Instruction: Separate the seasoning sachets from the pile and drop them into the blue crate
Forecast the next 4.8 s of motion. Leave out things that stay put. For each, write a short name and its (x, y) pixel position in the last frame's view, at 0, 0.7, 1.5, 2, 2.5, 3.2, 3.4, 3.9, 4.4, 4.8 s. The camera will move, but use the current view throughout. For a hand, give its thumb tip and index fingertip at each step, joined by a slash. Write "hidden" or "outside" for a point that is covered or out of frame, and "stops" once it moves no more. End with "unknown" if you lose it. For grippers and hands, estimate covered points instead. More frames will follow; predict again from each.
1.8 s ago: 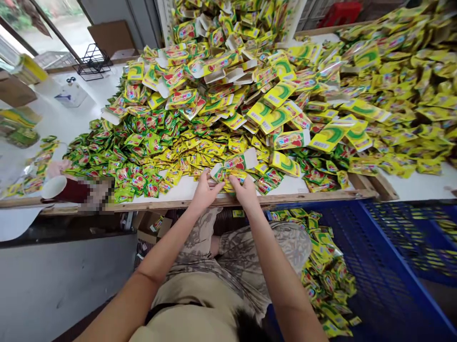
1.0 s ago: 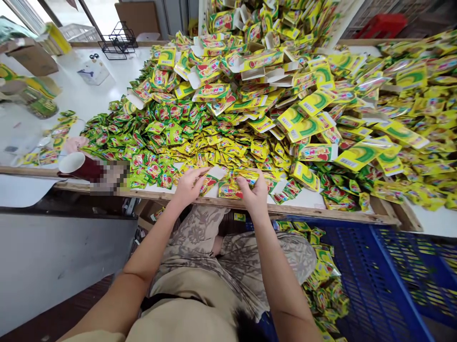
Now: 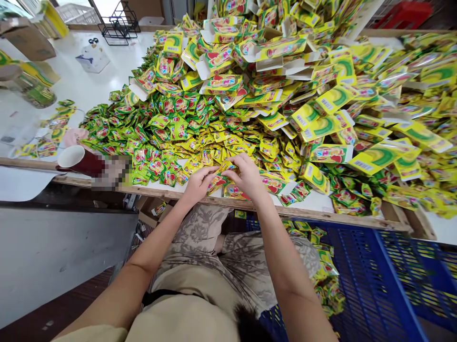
left hand: (215, 174)/(220, 169) (217, 171)/(221, 167) (216, 175)/(219, 168) (229, 190)/(226, 181) (227, 186)/(224, 180) (227, 180)/(225, 170) (226, 178)/(219, 166) (214, 173)/(213, 174) (216, 179)/(214, 175) (219, 175)/(215, 171)
right hand: (223, 169)/(224, 164) (225, 169)/(222, 159) (229, 170)/(230, 170) (232, 182)/(233, 186) (228, 178)/(224, 184) (227, 174)/(230, 164) (224, 173)/(226, 167) (220, 176)/(221, 167) (219, 180)/(218, 176) (216, 175)/(219, 173)

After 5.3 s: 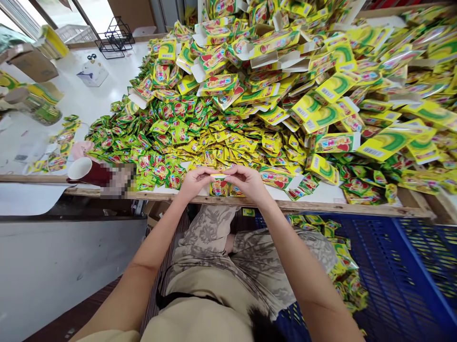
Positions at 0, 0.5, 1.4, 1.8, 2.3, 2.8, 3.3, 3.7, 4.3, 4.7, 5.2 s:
yellow-green printed carton: (219, 182) (220, 183) (259, 182) hidden hidden hidden hidden hidden hidden hidden hidden
bunch of yellow and green sachets: hidden hidden hidden hidden hidden hidden hidden hidden (220, 179) (223, 189) (225, 186)
left hand: (217, 179)/(218, 174) (218, 182)/(216, 175) (201, 172)/(197, 166) (209, 170)/(208, 166) (193, 177)/(191, 171) (191, 170)/(184, 160) (197, 171)/(194, 163) (197, 167)/(192, 167) (225, 180)/(213, 173) (213, 179)/(210, 183) (226, 188)/(218, 180)
right hand: (224, 179)/(223, 176) (224, 183)/(222, 176) (274, 174)/(267, 170) unknown

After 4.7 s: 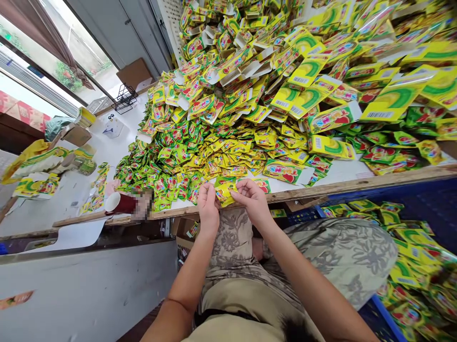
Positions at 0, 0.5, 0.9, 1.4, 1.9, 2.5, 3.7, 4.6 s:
yellow-green printed carton: (258, 187) (258, 187) (258, 187) (258, 187) (258, 187) (258, 187) (252, 185) (236, 186)
bunch of yellow and green sachets: (226, 192) (227, 189) (228, 187) (229, 195) (234, 199) (247, 203) (297, 163) (261, 170)
left hand: (213, 185)/(214, 190) (227, 191)/(221, 186) (230, 191)/(221, 185) (242, 201)/(235, 193) (245, 205)/(236, 198) (253, 214)/(245, 204) (246, 179)/(243, 176) (224, 182)/(224, 180)
right hand: (229, 193)/(237, 188) (232, 191)/(239, 191) (235, 187)/(239, 191) (234, 192)/(235, 196) (238, 195)/(241, 197) (240, 199)/(251, 205) (301, 152)/(302, 170) (266, 157)/(270, 173)

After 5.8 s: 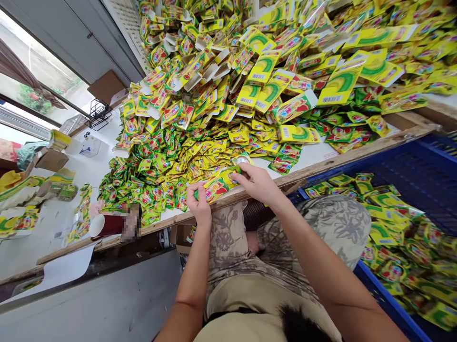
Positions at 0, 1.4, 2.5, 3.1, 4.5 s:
yellow-green printed carton: (213, 189) (218, 194) (223, 196) (225, 193) (221, 182)
left hand: (200, 186)/(203, 187) (217, 191)/(211, 187) (224, 196)/(215, 189) (225, 192)/(216, 188) (215, 178)/(214, 185)
right hand: (232, 175)/(243, 179) (235, 192)/(231, 194) (239, 191)/(239, 196) (235, 185)/(236, 189) (226, 177)/(222, 175)

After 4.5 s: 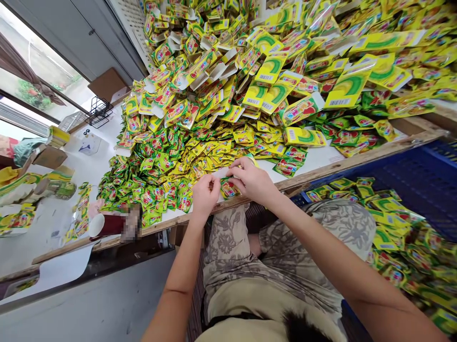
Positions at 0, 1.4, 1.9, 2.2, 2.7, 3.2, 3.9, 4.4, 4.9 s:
left hand: (221, 179)/(219, 186) (228, 181)/(229, 174) (227, 181)/(225, 177) (228, 186)/(228, 182) (228, 182)/(226, 179) (230, 182)/(229, 180) (230, 188)/(230, 183) (211, 191)/(208, 187) (190, 199)/(186, 195)
right hand: (231, 178)/(227, 176) (235, 176)/(229, 172) (227, 178)/(229, 177) (232, 186)/(230, 182) (230, 180)/(229, 179) (234, 179)/(227, 178) (238, 181)/(232, 180) (345, 187)/(339, 184) (214, 190)/(211, 191)

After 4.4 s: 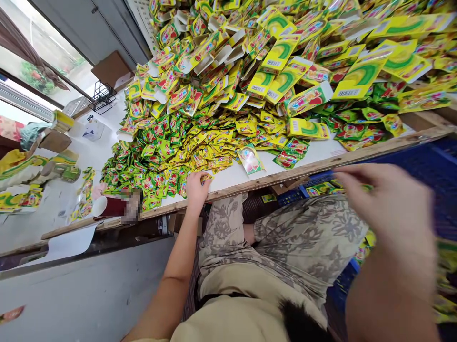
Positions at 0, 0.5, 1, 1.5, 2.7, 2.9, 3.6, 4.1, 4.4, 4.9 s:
yellow-green printed carton: (251, 161) (251, 161) (251, 161) (251, 161) (251, 161) (251, 161) (251, 161) (251, 161) (251, 161) (234, 164)
bunch of yellow and green sachets: hidden hidden (181, 183) (190, 181) (214, 183) (213, 183) (216, 181) (226, 183) (276, 156) (248, 166)
left hand: (210, 180)/(207, 176) (189, 187)/(185, 184) (187, 181)/(182, 183) (196, 180)/(190, 179) (219, 186)/(213, 180) (214, 184)/(211, 178) (222, 184)/(218, 180) (220, 179)/(220, 182) (237, 167)/(229, 164) (234, 170)/(225, 153)
right hand: (340, 178)/(334, 176) (212, 179)/(209, 180) (216, 185)/(214, 182) (218, 187)/(218, 183) (215, 181)/(221, 175) (217, 183)/(219, 178) (220, 181)/(228, 183) (219, 189)/(222, 185) (264, 157)/(271, 154) (241, 173)/(240, 166)

